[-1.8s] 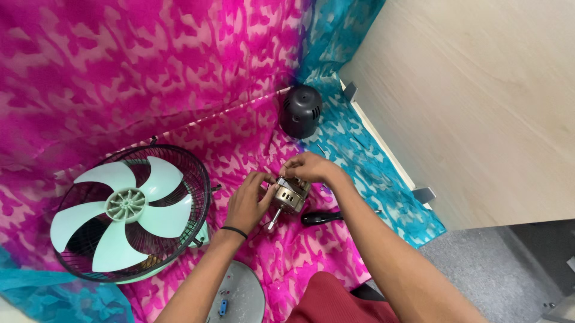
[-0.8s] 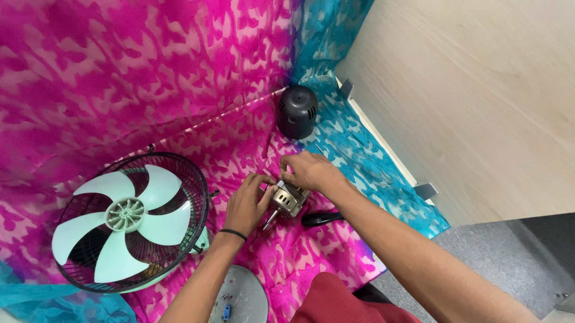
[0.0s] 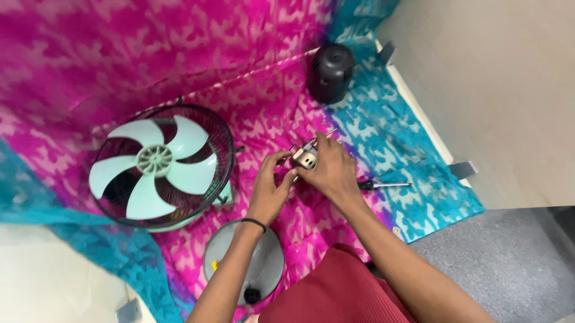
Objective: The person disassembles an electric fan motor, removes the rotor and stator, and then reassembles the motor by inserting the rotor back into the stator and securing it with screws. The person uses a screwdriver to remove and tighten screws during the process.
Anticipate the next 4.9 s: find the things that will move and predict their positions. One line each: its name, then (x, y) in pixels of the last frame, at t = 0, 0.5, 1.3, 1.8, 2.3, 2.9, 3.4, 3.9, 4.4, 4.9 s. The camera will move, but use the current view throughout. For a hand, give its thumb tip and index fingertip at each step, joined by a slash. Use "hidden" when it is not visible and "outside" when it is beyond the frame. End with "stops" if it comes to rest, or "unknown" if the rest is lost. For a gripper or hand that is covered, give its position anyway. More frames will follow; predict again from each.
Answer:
metal fan motor with wires: (307, 157) (322, 160) (308, 139) (280, 147) (278, 147) (282, 144) (277, 146) stops
long silver screw: hidden hidden hidden hidden (319, 139) (319, 139) (319, 139) (317, 135) (308, 125) (281, 160)
left hand: (296, 172)/(290, 153) (282, 183)/(276, 168) (300, 150)/(298, 136) (287, 170)/(267, 132) (292, 174)/(291, 156) (283, 183)/(292, 169) (336, 189)/(340, 174) (322, 175)/(322, 167) (260, 144)/(257, 138) (274, 164)/(280, 165)
right hand: (296, 171)/(318, 134) (310, 168)/(338, 134) (304, 158)/(337, 108) (278, 167)/(293, 137) (280, 163)/(292, 136) (312, 197)/(301, 180) (341, 143)/(340, 136) (323, 138)/(322, 134) (315, 129)/(316, 125) (279, 170)/(279, 165)

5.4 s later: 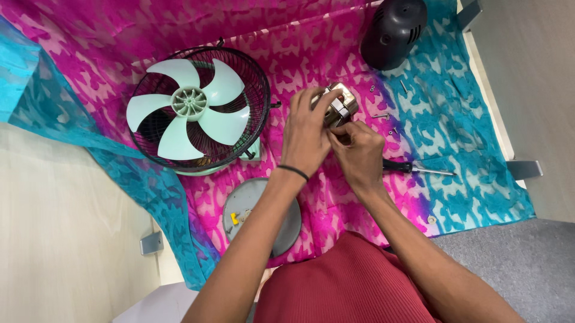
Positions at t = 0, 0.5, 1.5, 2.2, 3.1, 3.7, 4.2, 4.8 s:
small metal nut: (373, 88) (373, 88) (374, 92) (375, 88) (355, 105) (355, 101) (353, 99) hidden
left hand: (329, 127)/(335, 91) (338, 119)/(350, 109) (338, 123)/(348, 109) (340, 127)/(347, 109) (344, 125)/(343, 89) (343, 123)/(344, 93) (343, 123)/(344, 94) (351, 120)/(341, 84)
right hand: (331, 133)/(334, 128) (336, 127)/(346, 121) (374, 93)/(376, 86) (376, 89)/(377, 85) (357, 108)/(358, 103) (358, 106)/(360, 101) (355, 104)/(356, 99) (359, 100)/(360, 99)

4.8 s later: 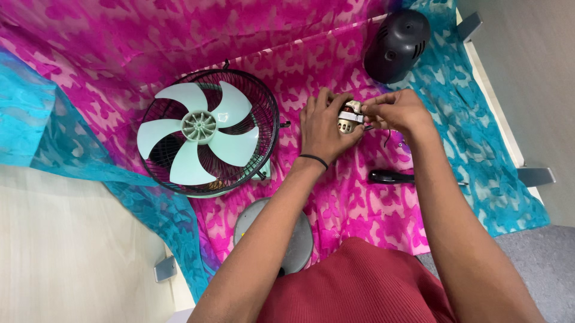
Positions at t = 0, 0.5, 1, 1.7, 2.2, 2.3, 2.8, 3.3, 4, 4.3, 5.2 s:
metal fan motor with wires: (349, 116) (348, 119) (348, 119) (348, 118) (347, 118) (348, 118) (354, 122) (363, 126) stops
black-handled screwdriver: (406, 178) (406, 178) (406, 178) (406, 178) (406, 178) (406, 178) (406, 178) (406, 178) (406, 178) (412, 176) (491, 151)
left hand: (360, 130)/(349, 96) (359, 129)/(346, 100) (361, 131)/(346, 98) (362, 129)/(345, 97) (361, 129)/(344, 98) (361, 129)/(344, 98) (360, 170)/(364, 97) (355, 148)/(368, 105) (360, 149)/(368, 104) (362, 149)/(367, 104) (364, 146)/(366, 101)
right hand: (366, 110)/(366, 108) (368, 105)/(366, 100) (380, 99)/(373, 95) (403, 52)/(392, 62) (405, 55)/(392, 61) (391, 73)/(385, 74) (391, 184)/(395, 159) (391, 191)/(390, 172) (389, 190)/(387, 169) (391, 184)/(388, 169) (463, 164)/(482, 137)

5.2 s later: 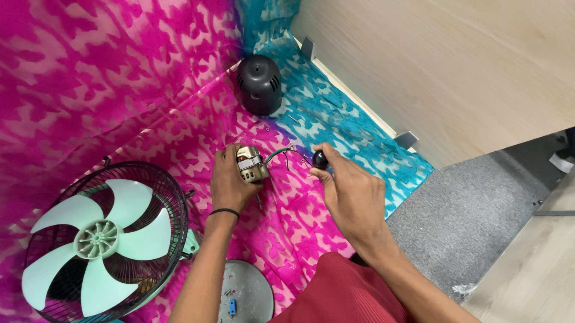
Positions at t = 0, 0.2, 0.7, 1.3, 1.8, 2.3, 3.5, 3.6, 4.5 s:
metal fan motor with wires: (251, 164) (251, 164) (247, 160) (270, 196) (264, 197) (259, 203) (263, 194) stops
black-handled screwdriver: (319, 161) (319, 159) (321, 186) (337, 158) (322, 160) (308, 181) (302, 181) (300, 180) (253, 178)
left hand: (261, 183)/(239, 147) (261, 182)/(238, 146) (262, 181)/(236, 149) (262, 184)/(269, 193) (259, 188)/(251, 199) (285, 226)/(240, 181) (278, 197)/(258, 177) stops
right hand: (321, 171)/(319, 145) (311, 168)/(320, 144) (309, 187)/(313, 177) (322, 149)/(328, 141) (325, 149)/(336, 138) (307, 172)/(317, 161) (299, 172)/(311, 162) (297, 170)/(309, 160) (261, 161)/(247, 151)

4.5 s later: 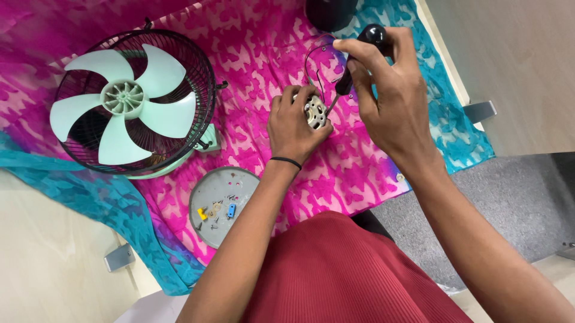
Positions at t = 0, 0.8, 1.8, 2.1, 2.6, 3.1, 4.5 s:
metal fan motor with wires: (312, 112) (314, 109) (322, 113) (318, 114) (319, 112) (321, 111) (323, 106)
black-handled screwdriver: (352, 69) (352, 90) (355, 94) (353, 105) (355, 92) (371, 86) (389, 76)
left hand: (326, 123)/(314, 92) (327, 122)/(318, 91) (335, 125)/(321, 91) (331, 119)/(315, 90) (333, 119)/(318, 90) (333, 118)/(319, 89) (341, 121)/(314, 81)
right hand: (352, 62)/(343, 43) (333, 69)/(343, 59) (349, 65)/(337, 59) (344, 92)/(321, 67) (345, 89)/(317, 54) (373, 80)/(336, 60) (368, 68)/(348, 34)

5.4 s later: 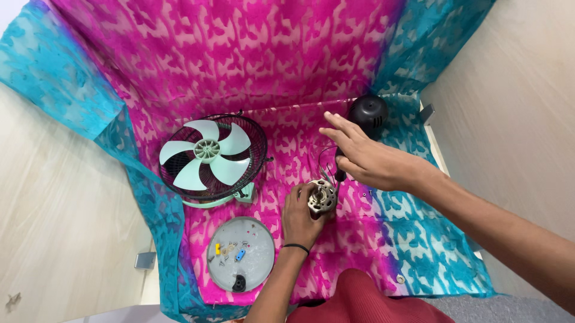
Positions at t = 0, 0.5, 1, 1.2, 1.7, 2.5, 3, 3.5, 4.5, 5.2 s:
black-handled screwdriver: (341, 170) (338, 175) (344, 172) (346, 173) (341, 180) (337, 179) (332, 177) (327, 173) (335, 176) (332, 176)
left hand: (330, 214)/(313, 185) (328, 216)/(313, 187) (327, 214)/(313, 185) (329, 211)/(301, 190) (323, 213)/(340, 200) (282, 207)/(335, 199) (293, 204)/(332, 195) stops
right hand: (326, 153)/(317, 126) (330, 169)/(307, 140) (342, 168)/(323, 142) (334, 159)/(354, 155) (326, 161)/(344, 159) (335, 181)/(324, 162) (329, 181)/(315, 153) (318, 167)/(308, 133) (327, 170)/(340, 162) (333, 164)/(346, 160)

